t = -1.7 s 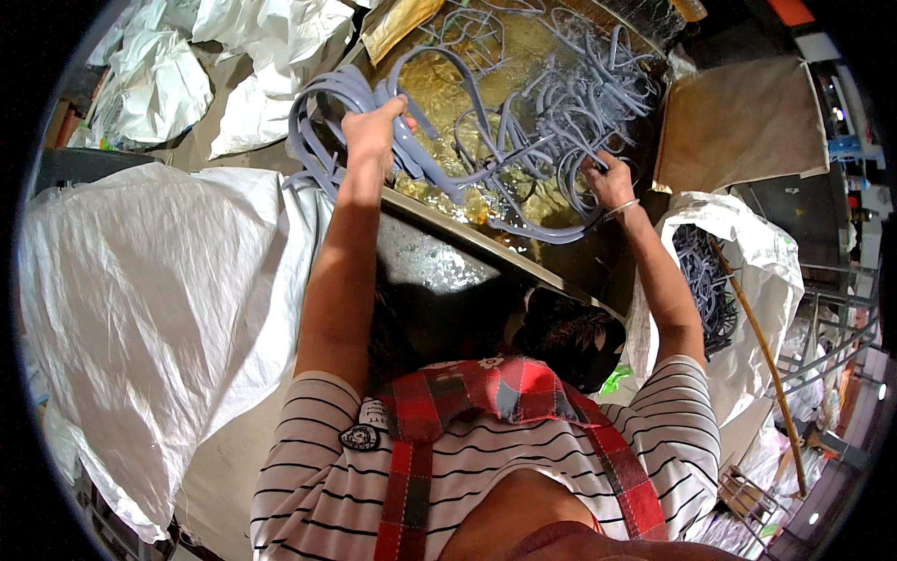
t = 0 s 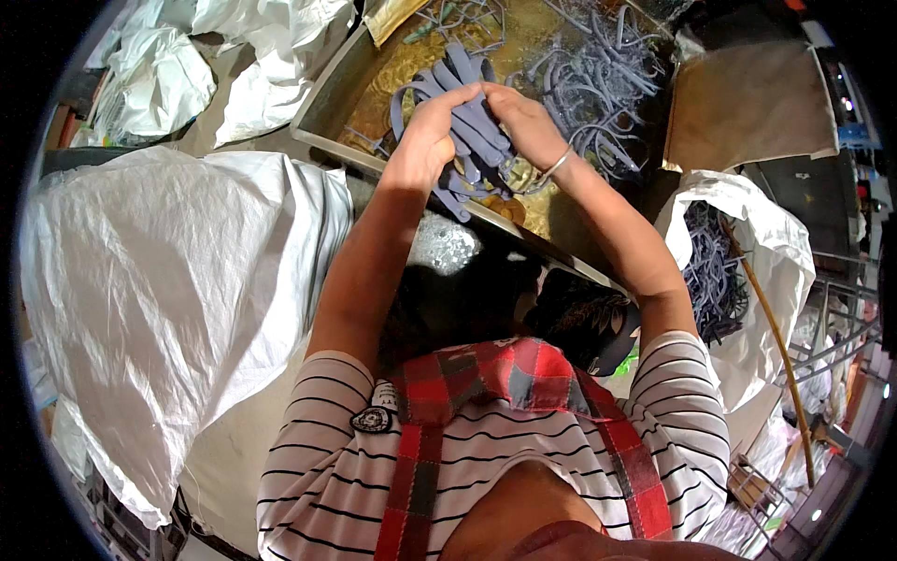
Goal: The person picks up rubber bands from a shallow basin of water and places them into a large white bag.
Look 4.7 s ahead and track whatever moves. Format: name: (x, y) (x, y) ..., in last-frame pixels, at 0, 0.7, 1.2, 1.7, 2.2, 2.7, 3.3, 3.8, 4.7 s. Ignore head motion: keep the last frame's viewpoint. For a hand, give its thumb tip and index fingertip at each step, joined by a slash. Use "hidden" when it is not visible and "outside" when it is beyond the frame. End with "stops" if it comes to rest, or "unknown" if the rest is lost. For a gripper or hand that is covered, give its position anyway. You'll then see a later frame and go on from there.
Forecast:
bundle of gray rubber bands: (460, 119) (437, 110) (439, 102) (424, 86) (435, 92) (428, 100) (483, 124) (462, 98) (447, 113)
long bamboo stick: (779, 344) (779, 344) (779, 344) (779, 344) (779, 344) (780, 359) (775, 463) (746, 493) (805, 235)
left hand: (467, 81)/(479, 86) (403, 63)/(422, 64) (380, 60)/(402, 59) (358, 61)/(383, 59) (422, 68)/(438, 76) (418, 68)/(432, 78) (490, 88)/(490, 97) (471, 79)/(480, 88) (461, 94)/(465, 94)
right hand: (499, 101)/(493, 86) (492, 144)/(493, 138) (493, 167)/(500, 147) (495, 164)/(493, 160) (744, 278)/(767, 269) (768, 337)/(771, 338) (777, 431)/(774, 431) (679, 549)/(680, 542) (756, 171)/(751, 164)

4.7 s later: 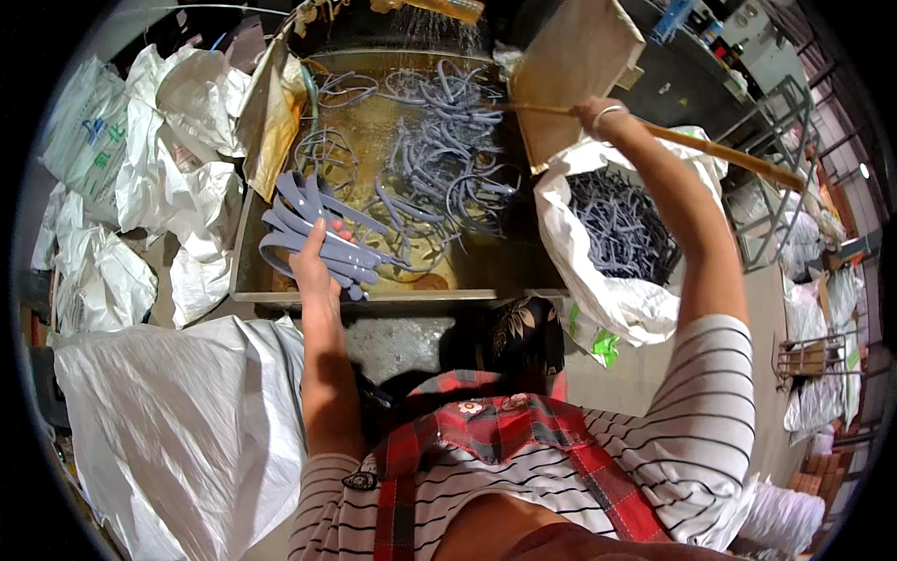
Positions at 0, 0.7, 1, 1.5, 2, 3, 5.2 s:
bundle of gray rubber bands: (322, 236) (290, 250) (292, 250) (282, 261) (285, 256) (353, 229) (378, 207)
long bamboo stick: (659, 130) (548, 145) (540, 165) (646, 176) (617, 220) (725, 394) (650, 261)
left hand: (324, 218)/(328, 215) (283, 239)/(297, 234) (288, 231)/(300, 228) (281, 237)/(288, 233) (282, 233)/(288, 227) (340, 198)/(350, 201) (396, 245)/(392, 233)
right hand: (587, 119)/(582, 117) (521, 156)/(508, 146) (517, 175)/(498, 160) (630, 168)/(607, 152) (572, 217)/(550, 197) (730, 453)/(733, 445) (410, 180)/(397, 180)

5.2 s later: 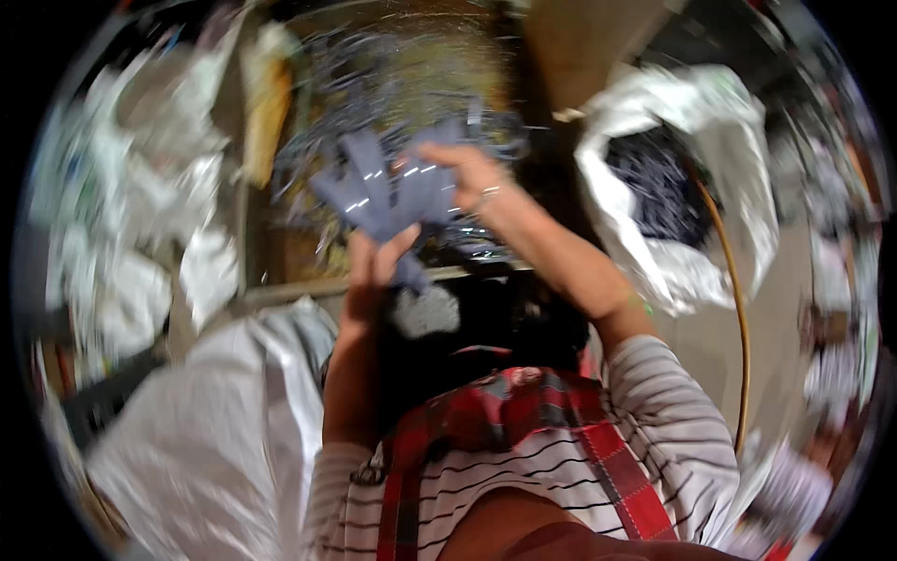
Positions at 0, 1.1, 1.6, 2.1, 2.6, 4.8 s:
bundle of gray rubber bands: (390, 189) (369, 242) (362, 236) (360, 240) (380, 204) (251, 374)
large white woven bag: (224, 435) (224, 435) (224, 435) (224, 435) (224, 435) (269, 482)
left hand: (417, 231)/(411, 215) (315, 227)/(350, 200) (333, 216)/(344, 206) (302, 267)/(324, 232) (330, 221)/(338, 203) (241, 397)/(243, 400)
right hand: (424, 154)/(409, 155) (451, 292)/(441, 290) (447, 296)/(415, 278) (411, 212)/(397, 223) (428, 196)/(430, 191) (136, 468)/(166, 451)

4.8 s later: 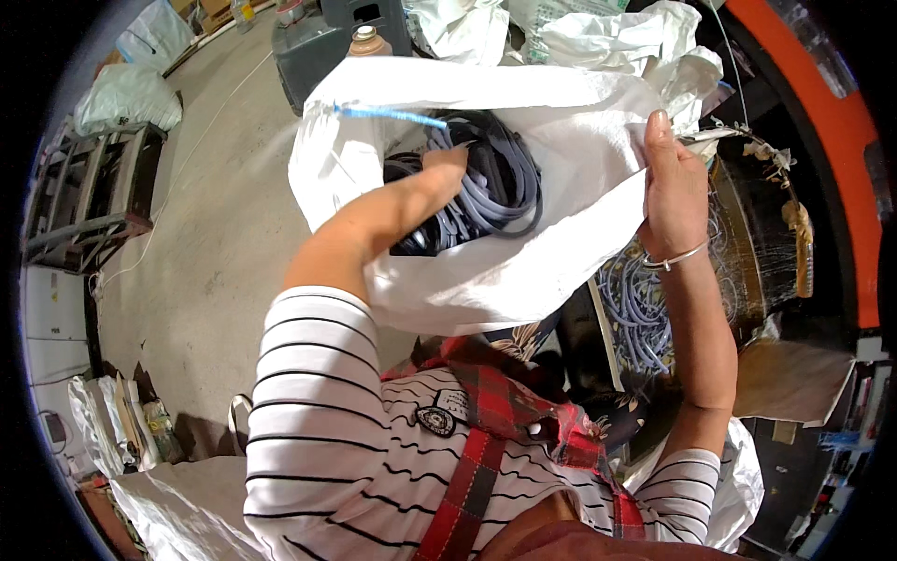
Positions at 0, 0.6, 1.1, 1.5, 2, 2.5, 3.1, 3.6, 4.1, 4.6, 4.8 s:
bundle of gray rubber bands: (488, 171) (481, 148) hidden hidden hidden hidden hidden hidden hidden hidden hidden
large white woven bag: (476, 203) (464, 197) (467, 159) (496, 164) stops
bundle of gray rubber bands: hidden hidden hidden (650, 312) (650, 312) (636, 305) (675, 302) (696, 310) (698, 308) (686, 305) (684, 314)
left hand: (463, 159)/(455, 160) (493, 153)/(458, 143) (306, 102)/(311, 80) (620, 420)/(639, 401) (677, 256)/(668, 260) (656, 227)/(650, 227) (660, 242)/(657, 242) (669, 270)/(661, 257) (663, 275)/(659, 283) (660, 344)/(659, 333) (667, 308)/(677, 293)
right hand: (662, 118)/(627, 136) (659, 81)/(638, 108) (735, 86)/(712, 86) (723, 295)/(718, 297) (638, 328)/(639, 327) (608, 297)/(612, 294) (676, 324)/(687, 315) (714, 327)/(721, 323) (715, 327)/(716, 328) (683, 312)/(683, 311) (679, 333)/(683, 324)

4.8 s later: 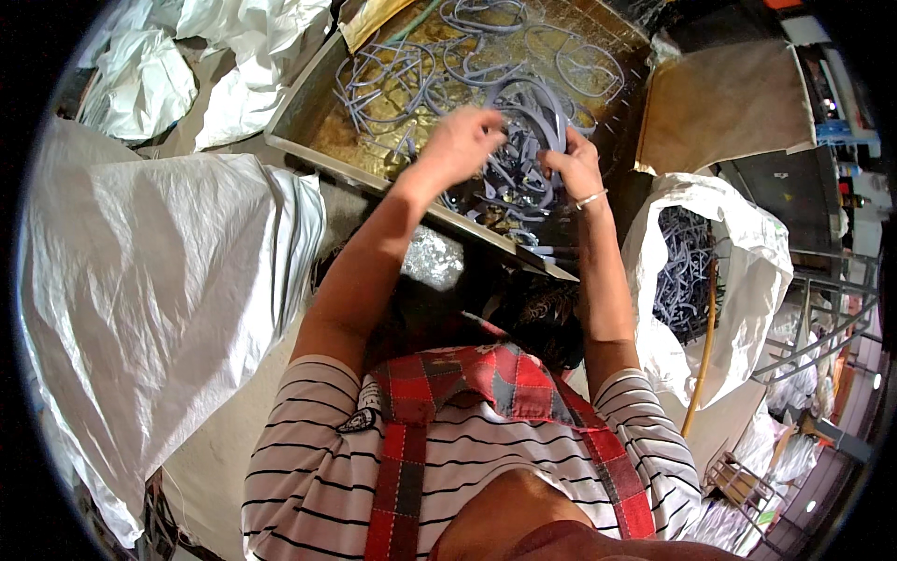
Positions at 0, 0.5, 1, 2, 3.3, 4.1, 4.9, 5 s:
bundle of gray rubber bands: (526, 133) (525, 154) (526, 146) (401, 54) (476, 93) (479, 85) (399, 75) (418, 73)
left hand: (498, 145)/(498, 117) (483, 145)/(460, 125) (480, 146)/(478, 131) (436, 74)/(429, 75) (470, 93)/(472, 93) (489, 115)/(476, 96) (435, 82)/(430, 80) (459, 95)/(451, 83)
right hand: (541, 156)/(541, 139) (561, 173)/(557, 150) (586, 140)/(578, 140) (574, 137)/(582, 116) (517, 160)/(522, 137) (563, 87)/(563, 72) (548, 118)/(561, 121) (566, 110)/(577, 117)

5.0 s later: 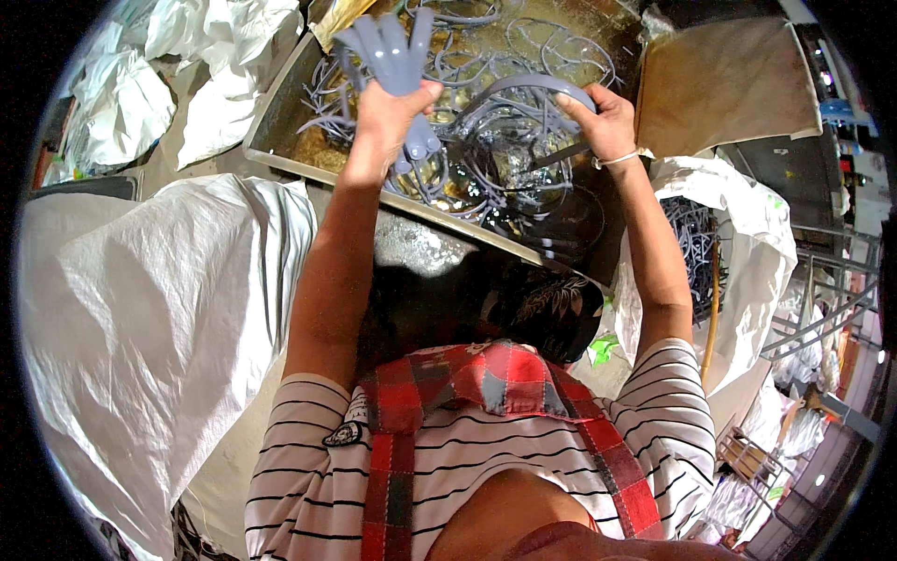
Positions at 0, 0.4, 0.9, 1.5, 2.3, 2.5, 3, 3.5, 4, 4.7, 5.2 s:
bundle of gray rubber bands: (392, 73) (451, 86) (464, 95) (368, 90) (443, 113) (439, 109) (408, 77) (455, 92) (450, 100) (520, 130) (492, 134)
left hand: (440, 92)/(430, 79) (460, 123)/(447, 102) (452, 149)/(448, 117) (407, 80)/(402, 81) (447, 95)/(450, 99) (434, 87)/(438, 90) (395, 64)/(396, 58) (406, 80)/(421, 82) (425, 87)/(430, 85) (512, 202)/(507, 167) (471, 129)/(473, 130)
right hand: (557, 100)/(570, 106) (575, 77)/(557, 81) (501, 112)/(503, 108) (566, 88)/(584, 92) (475, 215)/(462, 128) (444, 196)/(453, 146) (508, 229)/(508, 210) (537, 197)/(548, 183) (524, 194)/(541, 231) (610, 100)/(555, 107) (540, 155)/(531, 144)

